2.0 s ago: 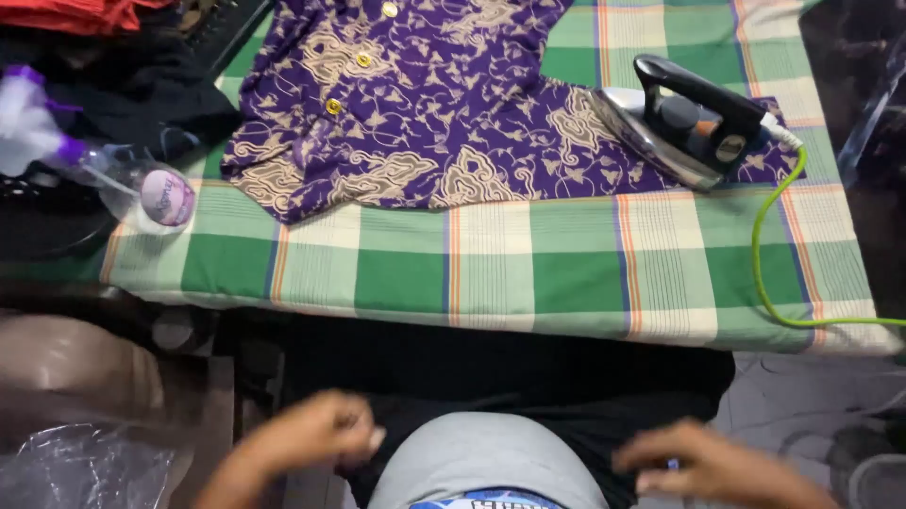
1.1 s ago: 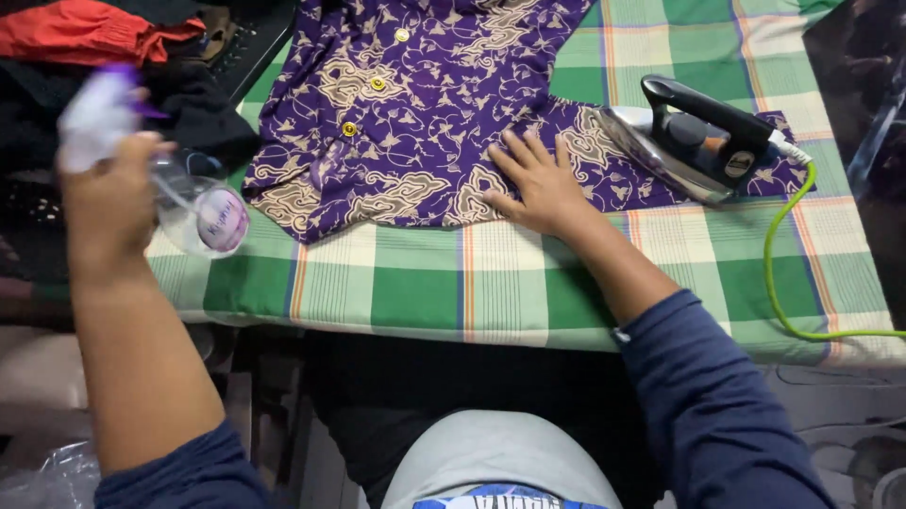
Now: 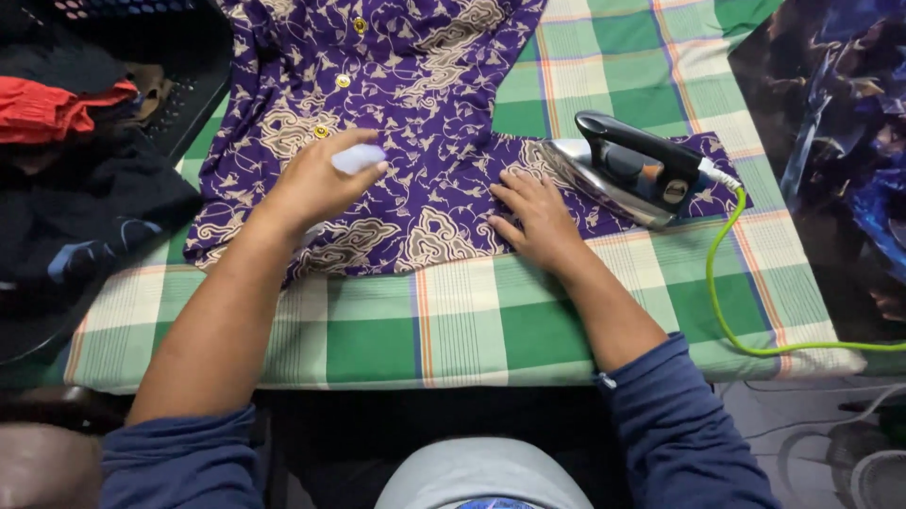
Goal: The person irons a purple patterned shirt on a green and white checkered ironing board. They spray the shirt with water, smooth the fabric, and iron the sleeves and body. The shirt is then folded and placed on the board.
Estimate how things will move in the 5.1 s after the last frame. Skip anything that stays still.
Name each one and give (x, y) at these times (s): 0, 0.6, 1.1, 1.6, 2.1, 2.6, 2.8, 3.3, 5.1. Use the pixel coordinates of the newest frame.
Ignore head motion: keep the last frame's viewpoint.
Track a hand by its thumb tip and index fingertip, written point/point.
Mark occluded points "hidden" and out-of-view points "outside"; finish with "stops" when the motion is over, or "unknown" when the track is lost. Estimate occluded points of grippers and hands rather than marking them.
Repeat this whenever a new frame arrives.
clear spray bottle with purple and white trigger: (340, 173) (420, 180) (366, 177) (67, 257) (64, 279) stops
black and silver iron with green cord: (630, 173) (630, 173) (660, 175) (675, 184) (671, 192) (564, 179) (556, 173) (559, 219) (629, 172)
left hand: (381, 182)/(377, 145) (452, 186)/(455, 150) (424, 166)/(420, 130) (36, 184)/(10, 167) (123, 262)/(45, 253) (117, 266)/(45, 272) (95, 304)/outside (487, 302)/(463, 252) (473, 306)/(445, 262)
right hand: (490, 221)/(490, 189) (531, 181)/(537, 147) (672, 160)/(675, 133) (684, 162)/(694, 133) (670, 175)/(689, 146) (561, 156)/(571, 143) (544, 146)/(566, 137) (559, 210)/(559, 186) unknown

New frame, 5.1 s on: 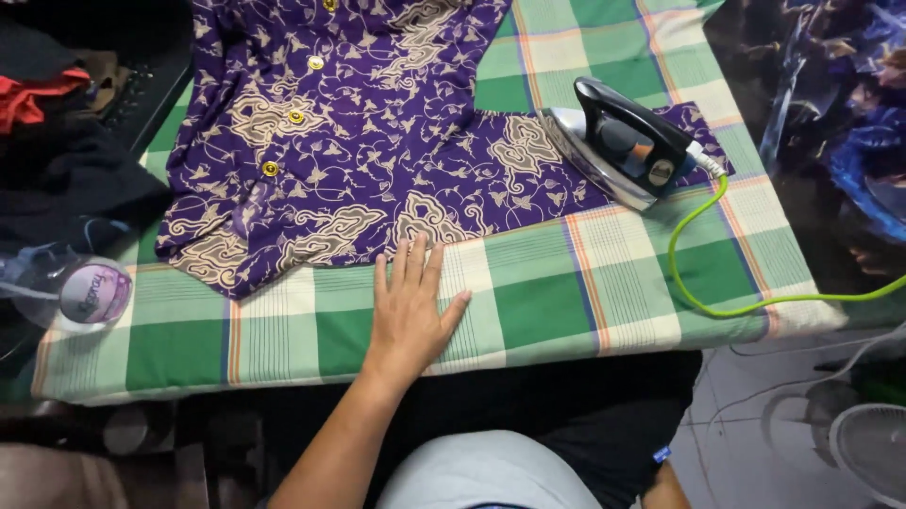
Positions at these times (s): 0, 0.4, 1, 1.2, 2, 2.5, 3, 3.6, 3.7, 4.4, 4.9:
black and silver iron with green cord: (623, 146) (623, 146) (623, 146) (624, 145) (718, 164) (721, 169) (715, 162) (566, 159) (563, 158) (581, 163) (581, 163)
left hand: (472, 288)/(440, 246) (473, 289)/(441, 246) (474, 289)/(443, 239) (473, 288)/(442, 238) (472, 288)/(444, 240) (470, 287)/(442, 240) (473, 285)/(444, 239) (469, 284)/(442, 242) (467, 286)/(442, 246) (296, 278)/(284, 248) (266, 264)/(277, 248)

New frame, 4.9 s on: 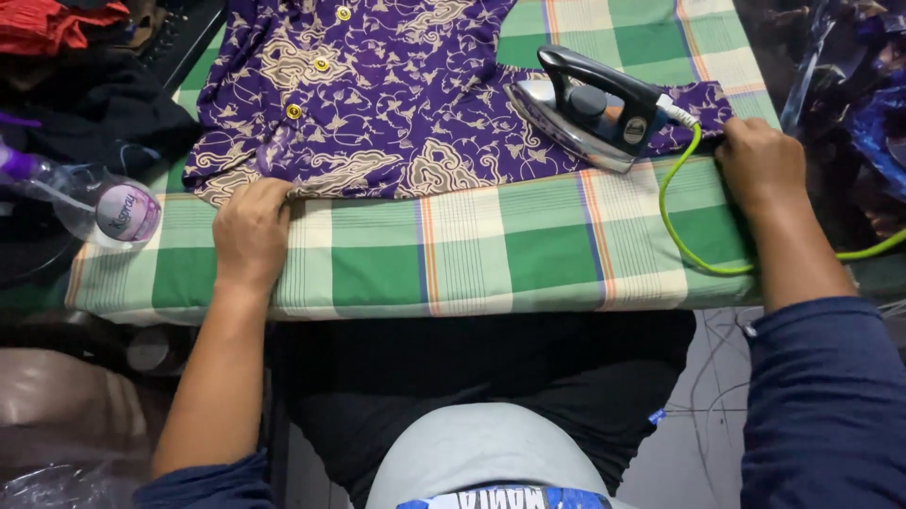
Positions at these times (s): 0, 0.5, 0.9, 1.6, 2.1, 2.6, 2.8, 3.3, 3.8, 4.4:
black and silver iron with green cord: (589, 110) (589, 110) (589, 110) (584, 115) (561, 112) (564, 113) (575, 110) (590, 112) (617, 122) (617, 122)
left hand: (280, 202)/(291, 187) (261, 214)/(275, 197) (272, 217)/(281, 201) (472, 211)/(449, 163) (405, 110)/(372, 111) (323, 57)/(311, 47) (342, 62)/(303, 28) (460, 159)/(434, 114) (337, 50)/(297, 42) (330, 67)/(297, 42)
right hand: (728, 148)/(735, 144) (739, 165)/(746, 158) (734, 172)/(742, 166) (541, 106)/(568, 57) (524, 90)/(531, 61) (526, 103)/(528, 70) (532, 84)/(549, 58) (543, 94)/(564, 65) (464, 6)/(498, 15) outside

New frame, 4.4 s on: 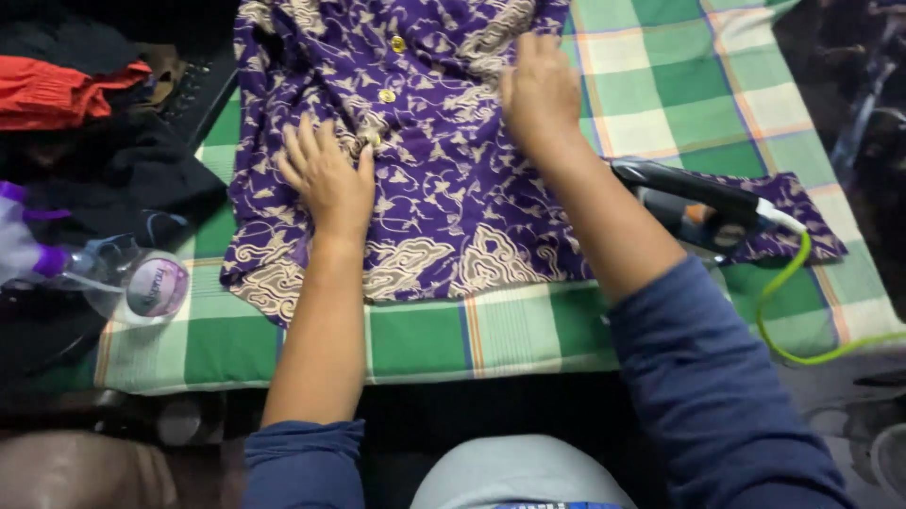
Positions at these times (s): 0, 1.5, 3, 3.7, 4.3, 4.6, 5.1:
black and silver iron with green cord: (687, 209) (827, 270) (616, 190) (563, 230) (514, 242) (493, 250) (458, 226)
left hand: (373, 147)/(339, 122) (592, 212)/(560, 154) (520, 282)/(522, 256) (377, 281)/(345, 258) (377, 283)/(363, 289) (368, 280)/(358, 299) (331, 283)/(306, 295)
right hand: (511, 65)/(528, 53) (826, 201)/(885, 215) (570, 173)/(605, 149) (516, 251)/(528, 214) (463, 253)/(476, 222) (445, 267)/(451, 234) (414, 240)/(423, 200)

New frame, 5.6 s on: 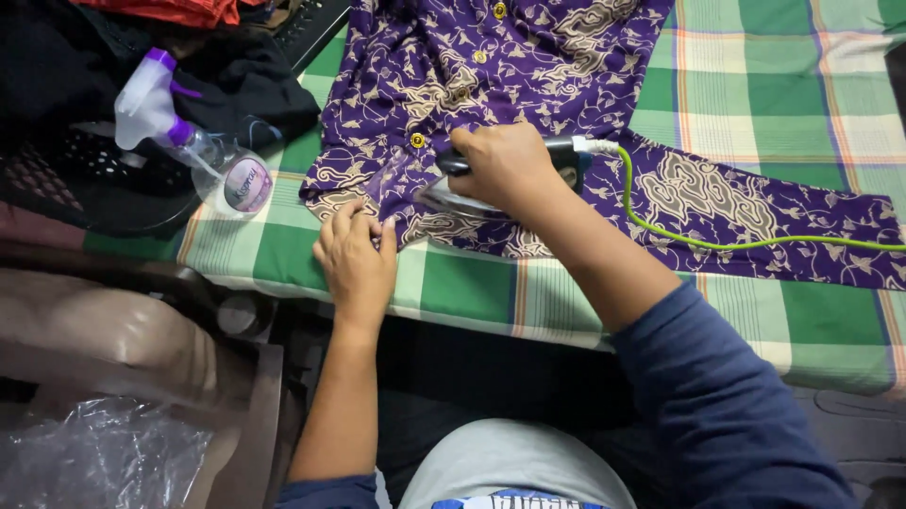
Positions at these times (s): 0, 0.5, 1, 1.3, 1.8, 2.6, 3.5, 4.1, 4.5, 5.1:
black and silver iron with green cord: (498, 178) (523, 188) (515, 215) (518, 190) (505, 171) (506, 153) (523, 144) (507, 137) (515, 140) (531, 130)
left hand: (393, 225)/(378, 238) (399, 222)/(364, 203) (385, 198)/(368, 168) (385, 209)/(371, 180) (385, 229)/(383, 199) (433, 111)/(423, 114) (386, 94)/(380, 99) (399, 101)/(391, 104) (426, 110)/(410, 119) (417, 115)/(409, 123)
right hand: (452, 181)/(468, 149) (494, 172)/(512, 153) (484, 205)/(486, 175) (487, 173)/(500, 150) (472, 139)/(494, 127) (486, 123)/(495, 103) (499, 121)/(514, 100) (480, 112)/(487, 96) (481, 118)/(484, 88) (505, 102)/(516, 90)

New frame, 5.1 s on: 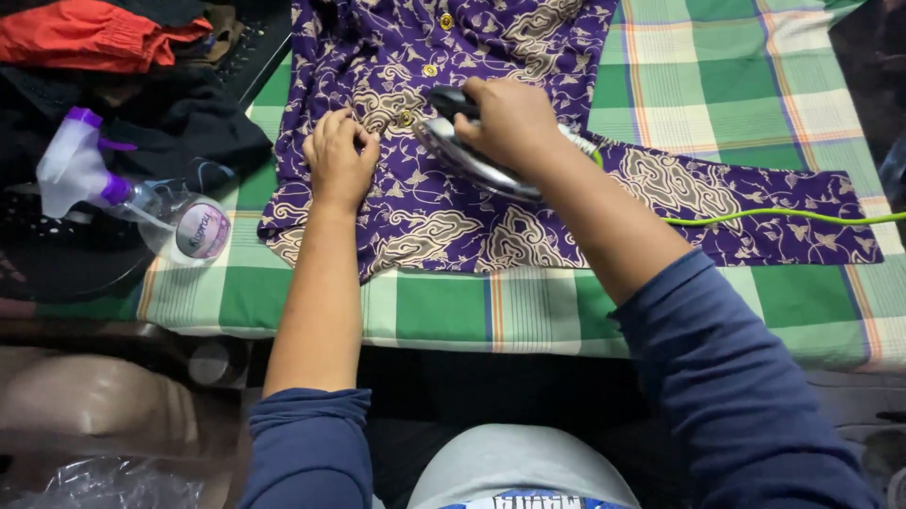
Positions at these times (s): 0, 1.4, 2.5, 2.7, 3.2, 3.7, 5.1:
black and silver iron with green cord: (488, 144) (655, 202) (487, 129) (485, 140) (485, 147) (513, 127) (467, 116)
left hand: (374, 138)/(367, 148) (474, 196)/(438, 156) (473, 280)/(431, 235) (472, 278)/(429, 234) (546, 307)/(524, 251) stops
right hand: (458, 120)/(468, 106) (640, 171)/(657, 150) (450, 133)/(472, 107) (445, 155)/(456, 133) (446, 166)/(443, 132) (468, 132)/(477, 111) (415, 117)/(433, 93)

